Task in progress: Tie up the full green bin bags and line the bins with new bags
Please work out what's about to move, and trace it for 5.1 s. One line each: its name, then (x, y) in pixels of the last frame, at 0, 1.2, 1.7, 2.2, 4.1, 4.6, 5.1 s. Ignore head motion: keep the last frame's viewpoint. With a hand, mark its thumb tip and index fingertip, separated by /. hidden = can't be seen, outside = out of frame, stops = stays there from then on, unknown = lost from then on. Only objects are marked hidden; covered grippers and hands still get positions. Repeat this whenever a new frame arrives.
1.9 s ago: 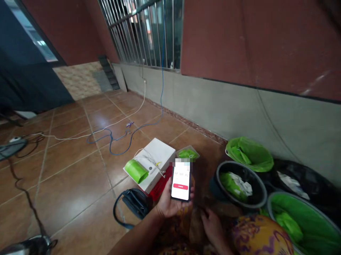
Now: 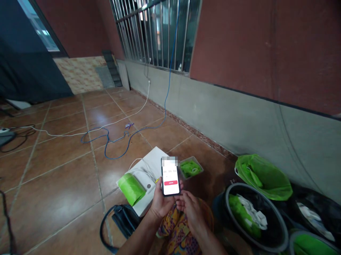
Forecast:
smartphone: (170, 176) (208, 188) (189, 195) (206, 180) (169, 170) stops
left hand: (162, 178)/(177, 177) (199, 187)/(219, 195) (182, 195)/(199, 196) (199, 178)/(216, 185) (163, 170)/(175, 170) stops
right hand: (182, 189)/(179, 193) (235, 226)/(218, 211) unknown

